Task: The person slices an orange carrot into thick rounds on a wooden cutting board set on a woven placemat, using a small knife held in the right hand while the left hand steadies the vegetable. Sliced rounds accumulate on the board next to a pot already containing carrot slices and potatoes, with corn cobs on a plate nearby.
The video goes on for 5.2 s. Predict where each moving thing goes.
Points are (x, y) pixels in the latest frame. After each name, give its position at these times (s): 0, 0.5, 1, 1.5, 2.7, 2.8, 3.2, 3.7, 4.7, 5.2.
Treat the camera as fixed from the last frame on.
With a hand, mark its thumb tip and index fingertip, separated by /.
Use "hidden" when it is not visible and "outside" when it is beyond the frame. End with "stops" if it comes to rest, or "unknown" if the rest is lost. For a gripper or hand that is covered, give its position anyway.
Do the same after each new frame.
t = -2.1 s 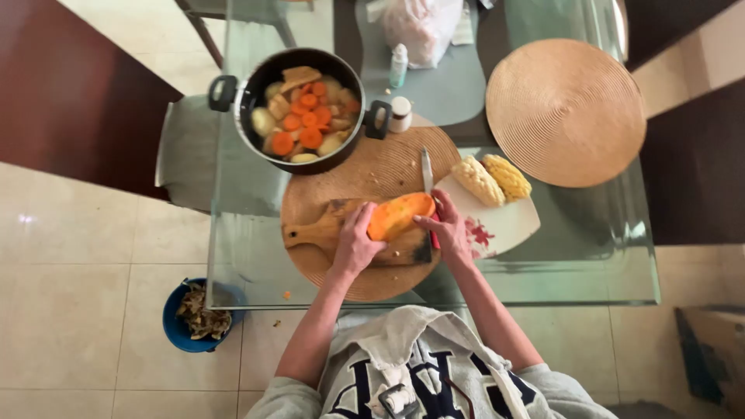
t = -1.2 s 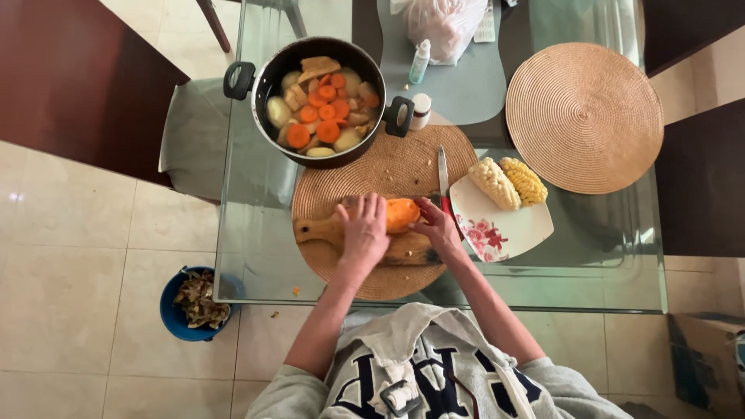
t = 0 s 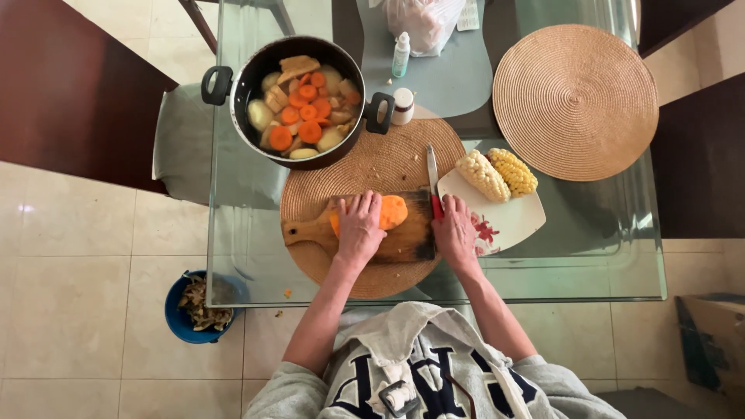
red-handled knife: (434, 190) (433, 195) (434, 200) (439, 209) (432, 191) (432, 194) (431, 214) (434, 229) (437, 221) (425, 214)
left hand: (385, 233)/(377, 194) (390, 233)/(392, 198) (390, 236)/(390, 198) (381, 225)/(387, 192) (386, 223)/(374, 184) (383, 223)/(374, 183) (386, 225)/(374, 182) (382, 224)/(370, 182) (378, 208)/(372, 189) (377, 210)/(371, 191)
right hand: (436, 221)/(445, 197) (436, 229)/(435, 203) (438, 227)/(446, 213) (435, 232)/(443, 231) (426, 199)/(424, 188) (432, 198)/(427, 189) (431, 214)/(431, 225) (435, 231)/(447, 239) (440, 225)/(448, 230) (431, 223)/(434, 225)

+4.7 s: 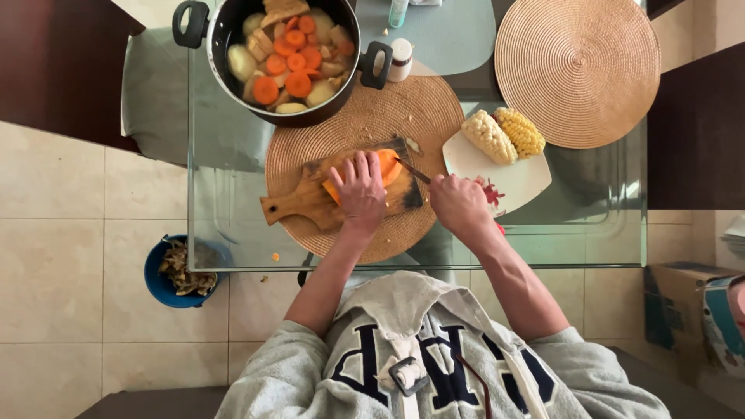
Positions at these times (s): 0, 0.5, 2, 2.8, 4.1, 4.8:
red-handled knife: (435, 185) (422, 178) (416, 186) stops
left hand: (373, 172)/(367, 151) (372, 174)/(366, 152) (380, 186)/(362, 145) (367, 172)/(367, 147) stops
right hand: (438, 190)/(445, 195) (428, 187)/(431, 189) (413, 193)/(422, 193) (410, 200)/(421, 202) (412, 198)/(420, 196) (420, 201)/(430, 200)

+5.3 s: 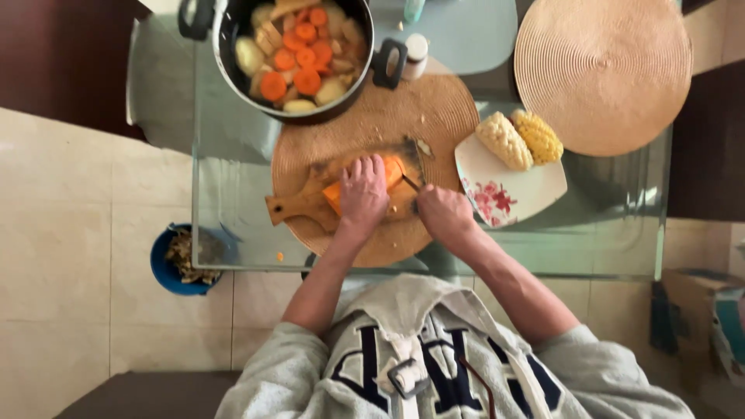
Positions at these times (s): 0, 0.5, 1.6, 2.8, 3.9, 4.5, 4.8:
large peeled carrot: (364, 183) (366, 187) (362, 182) (367, 184) (358, 190) (354, 190) (349, 190)
red-handled knife: (421, 192) (413, 195) (416, 202) (416, 207) (410, 202) (419, 211) (416, 206)
left hand: (377, 176)/(373, 156) (381, 193)/(375, 161) (378, 190)/(372, 161) (379, 184)/(378, 167) (382, 208)/(370, 174) (373, 199)/(362, 162) (375, 203)/(356, 161)
right hand: (428, 205)/(434, 205) (415, 209)/(422, 203) (414, 210)/(423, 210) (418, 218)/(422, 214) (407, 208)/(417, 208) (419, 218)/(428, 219) (414, 215)/(426, 219)

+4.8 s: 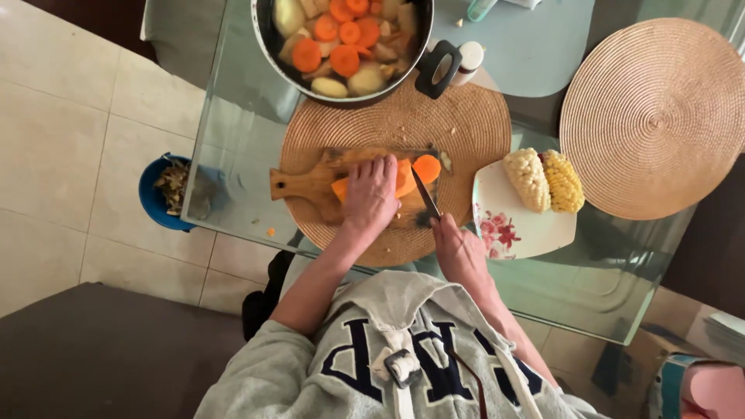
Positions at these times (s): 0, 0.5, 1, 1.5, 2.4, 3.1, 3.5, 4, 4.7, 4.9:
red-handled knife: (436, 215) (434, 206) (429, 197) (426, 188) (445, 213) (443, 206) (431, 208) (429, 205) (442, 209) (439, 205)
left hand: (396, 202)/(390, 156) (392, 205)/(376, 151) (387, 189)/(382, 160) (388, 185)/(386, 164) (389, 178)/(389, 156) (391, 183)/(389, 156) (396, 198)/(387, 155) (391, 195)/(385, 158) (388, 177)/(386, 154) (389, 176)/(388, 155)
right hand: (433, 224)/(444, 230) (431, 214)/(441, 219) (427, 206)/(437, 209) (424, 198)/(434, 200) (446, 226)/(460, 229) (441, 215)/(456, 218) (429, 215)/(439, 220) (425, 212)/(435, 215) (445, 221)/(459, 221) (441, 218)/(452, 218)

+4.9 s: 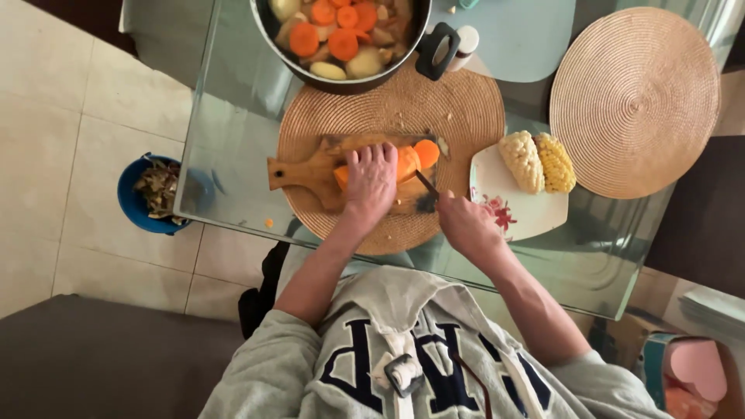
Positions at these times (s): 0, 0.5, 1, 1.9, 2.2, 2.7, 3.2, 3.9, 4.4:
left hand: (387, 167)/(385, 145) (385, 180)/(386, 146) (389, 192)/(387, 148) (396, 182)/(387, 135) (389, 155)/(384, 136) (394, 163)/(394, 139) (391, 177)/(390, 144) (382, 166)/(381, 136) (390, 184)/(385, 145)
right hand: (440, 209)/(451, 209) (430, 205)/(442, 207) (425, 209)/(432, 207) (424, 199)/(435, 197) (431, 196)/(440, 194) (438, 203)/(447, 202) (428, 205)/(434, 203) (432, 204)/(438, 200) (428, 207)/(434, 204)

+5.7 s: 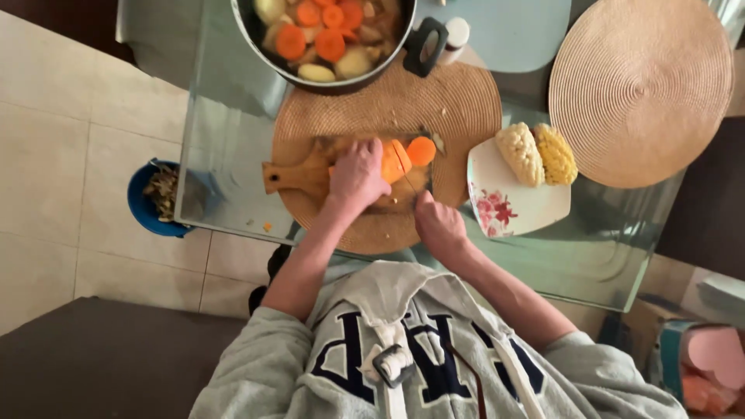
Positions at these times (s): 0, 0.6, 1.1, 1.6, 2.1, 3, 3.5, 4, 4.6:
red-handled knife: (419, 197) (422, 195) (417, 197) (416, 194) (422, 205) (427, 191) (424, 200) (414, 195) (406, 185)
thick round carrot slice: hidden hidden hidden hidden hidden (394, 156) (396, 157) (397, 157) (411, 158)
right hand: (423, 211)/(428, 208) (425, 206)/(430, 202) (428, 212)/(430, 208) (423, 205)/(427, 203) (432, 218)/(435, 216) (438, 202)/(438, 196) (427, 208)/(435, 207) (415, 206)/(423, 204) (408, 195)/(413, 190)

